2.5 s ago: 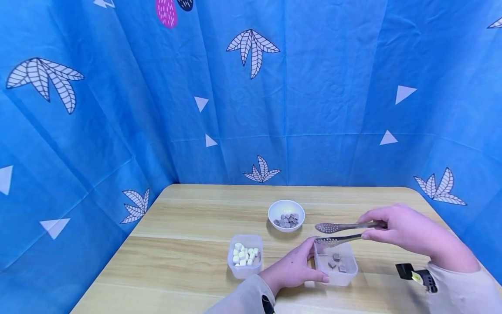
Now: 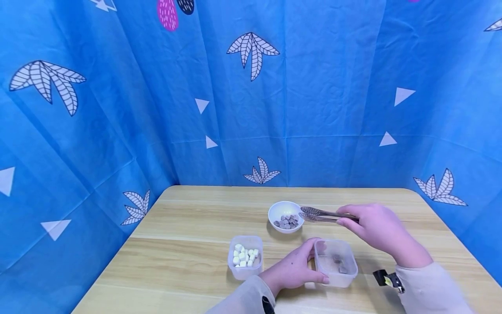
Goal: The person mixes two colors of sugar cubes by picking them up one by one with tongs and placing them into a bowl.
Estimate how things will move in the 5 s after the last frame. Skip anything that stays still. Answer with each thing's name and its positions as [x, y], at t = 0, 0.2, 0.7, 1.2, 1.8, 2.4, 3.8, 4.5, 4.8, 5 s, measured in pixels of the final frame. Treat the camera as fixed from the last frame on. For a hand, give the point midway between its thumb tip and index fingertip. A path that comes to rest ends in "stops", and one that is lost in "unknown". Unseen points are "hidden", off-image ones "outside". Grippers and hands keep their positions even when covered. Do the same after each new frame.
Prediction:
metal tongs: [329, 216] [325, 216] [323, 215] [327, 217] [349, 227] [350, 253] [347, 241] [314, 207] [306, 205] [307, 204]
brown sugar cube: [337, 259] [337, 259] [337, 259] [337, 259] [337, 259] hidden [327, 245] [295, 208] [289, 207] [291, 208]
right hand: [335, 220] [329, 219] [327, 219] [332, 219] [356, 227] [354, 254] [352, 243] [320, 208] [309, 206] [309, 206]

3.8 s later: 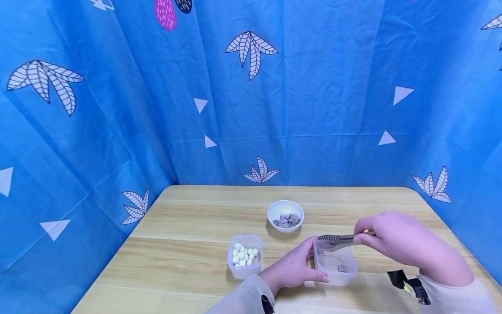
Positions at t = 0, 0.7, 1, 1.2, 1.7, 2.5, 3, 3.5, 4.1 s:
metal tongs: [346, 240] [313, 206] [305, 204] [306, 203] [319, 202] [349, 250] [347, 252] [345, 233] [300, 203]
brown sugar cube: [326, 244] [294, 207] [288, 206] [290, 207] [287, 215] hidden hidden hidden hidden
brown sugar cube: [342, 269] [342, 269] [342, 269] [342, 269] [342, 269] [339, 267] [338, 267] [326, 244] [285, 209]
right hand: [351, 242] [319, 207] [308, 205] [309, 205] [324, 204] [354, 250] [351, 254] [349, 233] [304, 204]

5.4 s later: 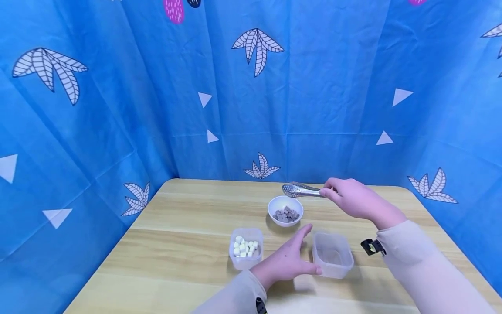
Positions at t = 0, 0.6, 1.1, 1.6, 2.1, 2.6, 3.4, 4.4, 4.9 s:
metal tongs: [307, 190] [308, 197] [275, 227] [262, 227] [262, 230] [261, 233] [262, 236] [261, 233] [271, 221]
white sugar cube: hidden hidden hidden hidden hidden hidden hidden [240, 237] [248, 222]
left hand: [315, 246] [256, 232] [232, 232] [233, 236] [237, 246] [238, 246] [240, 249] stops
right hand: [318, 194] [316, 204] [281, 227] [268, 228] [268, 231] [266, 233] [265, 238] [266, 235] [277, 223]

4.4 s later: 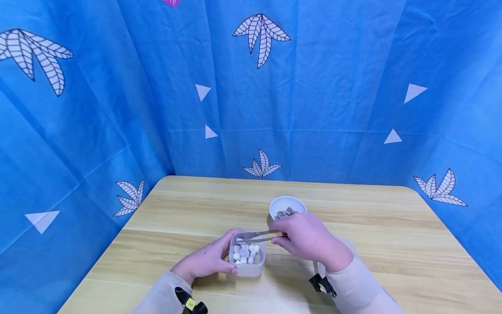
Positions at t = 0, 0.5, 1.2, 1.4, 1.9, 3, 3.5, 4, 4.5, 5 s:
metal tongs: [264, 236] [274, 224] [300, 211] [302, 212] [302, 213] [271, 234] [265, 244] [263, 248] stops
white sugar cube: [241, 241] [249, 226] [278, 213] [281, 222] stops
right hand: [268, 239] [280, 226] [306, 216] [308, 217] [308, 217] [279, 236] [270, 246] [269, 251] [270, 253] [270, 255]

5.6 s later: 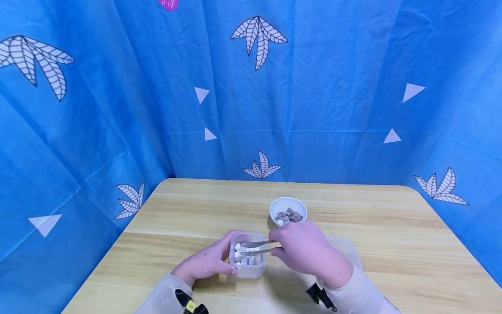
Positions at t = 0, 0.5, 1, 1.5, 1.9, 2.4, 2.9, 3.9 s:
metal tongs: [263, 247] [261, 250] [263, 247] [267, 240] [296, 216] [309, 213] [308, 213] [268, 243]
white sugar cube: hidden hidden hidden [250, 246] [276, 217] [291, 215] [290, 226] [290, 226]
right hand: [269, 252] [268, 254] [271, 251] [273, 245] [300, 221] [315, 216] [314, 216] [273, 245]

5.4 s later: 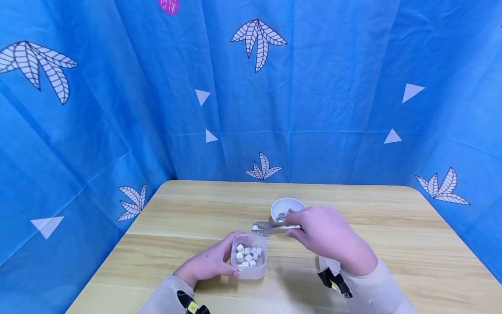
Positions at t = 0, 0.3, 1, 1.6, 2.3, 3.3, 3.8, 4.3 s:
metal tongs: [278, 228] [295, 215] [305, 214] [304, 213] [271, 237] [262, 242] [262, 243] [269, 232]
white sugar cube: [255, 228] [271, 214] [287, 213] hidden hidden [285, 215] [285, 215] hidden
white sugar cube: hidden hidden hidden hidden hidden [243, 248] [242, 248] [245, 236]
right hand: [284, 233] [299, 220] [310, 219] [309, 218] [279, 236] [268, 245] [268, 245] [275, 233]

